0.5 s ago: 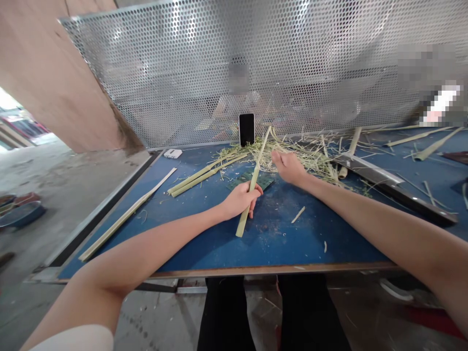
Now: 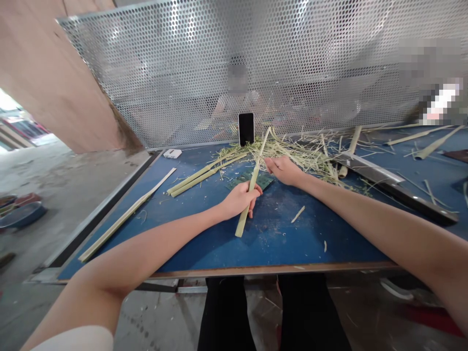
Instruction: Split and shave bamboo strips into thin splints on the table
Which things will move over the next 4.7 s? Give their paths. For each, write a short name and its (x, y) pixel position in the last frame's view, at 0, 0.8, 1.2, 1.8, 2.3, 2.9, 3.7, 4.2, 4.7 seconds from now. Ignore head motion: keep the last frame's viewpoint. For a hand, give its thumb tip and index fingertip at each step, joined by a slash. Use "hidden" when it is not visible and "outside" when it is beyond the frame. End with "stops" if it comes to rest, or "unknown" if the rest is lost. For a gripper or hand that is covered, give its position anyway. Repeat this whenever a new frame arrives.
right hand: (263, 158)/(272, 174) (261, 160)/(269, 175) (262, 157)/(270, 172) (261, 159)/(270, 173) (260, 159)/(268, 174) (260, 162)/(263, 168) (262, 158)/(266, 164) (262, 158)/(264, 170) (261, 160)/(266, 169)

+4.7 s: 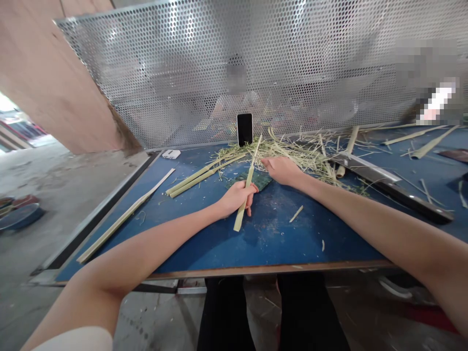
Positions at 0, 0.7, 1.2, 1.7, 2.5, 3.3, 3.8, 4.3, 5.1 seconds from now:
pale green bamboo strip: (249, 181) (249, 178) (249, 177) (249, 175) (247, 174) (244, 170) (244, 174) (241, 174) (245, 176)
small whittling knife: (263, 160) (262, 159) (255, 154) (264, 154) (258, 165) (257, 161) (258, 164) (257, 162) (257, 166)
right hand: (259, 160)/(264, 169) (260, 160)/(265, 170) (268, 159)/(252, 157) (257, 163)/(258, 165) (260, 167)/(264, 170) (260, 165)/(266, 169) (261, 168)/(266, 170) (266, 164)/(266, 162) (263, 170)/(256, 166)

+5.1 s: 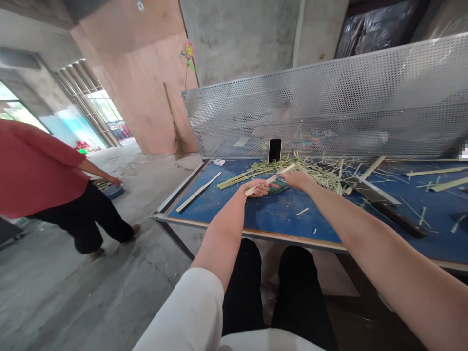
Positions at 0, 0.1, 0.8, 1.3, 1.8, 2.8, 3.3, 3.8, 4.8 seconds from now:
pale green bamboo strip: (271, 179) (271, 180) (255, 174) (243, 166) (251, 169) (267, 176) (268, 174) (270, 166) (276, 163)
small whittling knife: (281, 175) (280, 175) (300, 158) (293, 149) (282, 151) (277, 173) (286, 169) (287, 168) (276, 170)
left hand: (267, 187)/(276, 185) (268, 187)/(277, 186) (253, 181)/(262, 181) (244, 179)/(248, 174) unknown
right hand: (285, 179)/(280, 176) (287, 179)/(280, 176) (303, 162)/(300, 160) (292, 152)/(296, 150) (282, 154)/(284, 150) (278, 176)/(277, 175) (287, 170)/(286, 170) (285, 165)/(285, 172) (276, 171)/(277, 177)

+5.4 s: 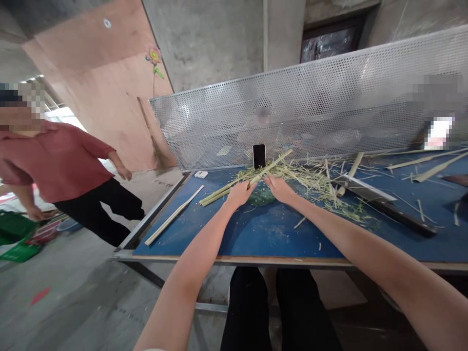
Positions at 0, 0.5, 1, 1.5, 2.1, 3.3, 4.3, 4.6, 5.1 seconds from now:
small whittling knife: (265, 178) (263, 179) (266, 180) (264, 178) (266, 177) (269, 178) (285, 172) (266, 179) (266, 180)
right hand: (265, 179)/(265, 185) (264, 180)/(264, 186) (269, 181)/(269, 184) (267, 180)/(269, 183) (267, 178)/(271, 181) (270, 176)/(271, 183) (285, 168)/(285, 177) (267, 178)/(268, 185) (268, 179)/(270, 186)

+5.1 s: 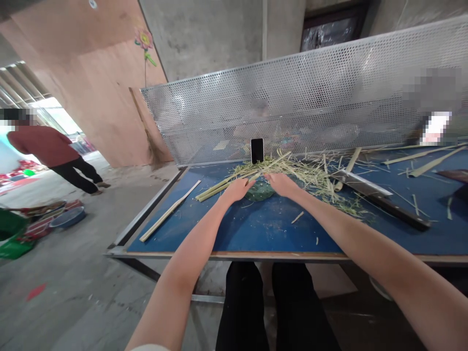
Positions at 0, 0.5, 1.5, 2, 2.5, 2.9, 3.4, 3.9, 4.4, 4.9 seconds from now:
small whittling knife: (263, 175) (277, 170) (281, 165) (268, 173) (278, 169) (263, 174) (260, 177) (259, 173) (265, 173) (260, 175)
right hand: (266, 174)/(267, 181) (274, 169)/(275, 177) (279, 163)/(279, 175) (267, 172)/(270, 178) (275, 167)/(277, 176) (264, 174)/(266, 182) (260, 175)/(263, 184) (262, 173)/(266, 181) (265, 172)/(268, 179) (263, 174)/(267, 183)

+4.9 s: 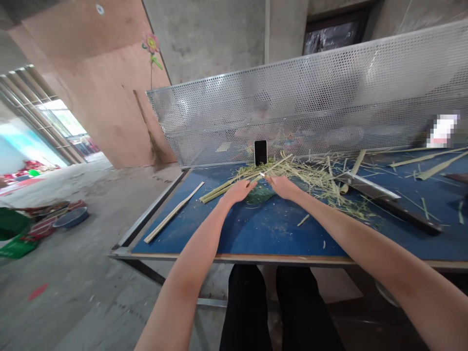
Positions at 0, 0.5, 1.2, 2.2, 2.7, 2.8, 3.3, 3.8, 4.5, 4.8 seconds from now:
small whittling knife: (264, 176) (270, 174) (273, 175) (272, 174) (304, 155) (300, 158) (295, 160) (294, 160) (269, 174) (267, 177)
left hand: (258, 183)/(248, 192) (258, 184)/(248, 192) (257, 183)/(247, 190) (258, 181)/(251, 191) (255, 186)/(247, 189) (254, 187)/(247, 186) (249, 185)/(245, 183) (251, 185)/(245, 182) (256, 182)/(250, 181) (258, 182)/(252, 183)
right hand: (267, 176)/(270, 185) (272, 175)/(275, 184) (272, 173)/(275, 184) (271, 172)/(275, 178) (304, 158)/(301, 170) (299, 159)/(297, 171) (294, 161)/(292, 173) (294, 162)/(293, 174) (270, 176)/(271, 183) (269, 179)/(270, 182)

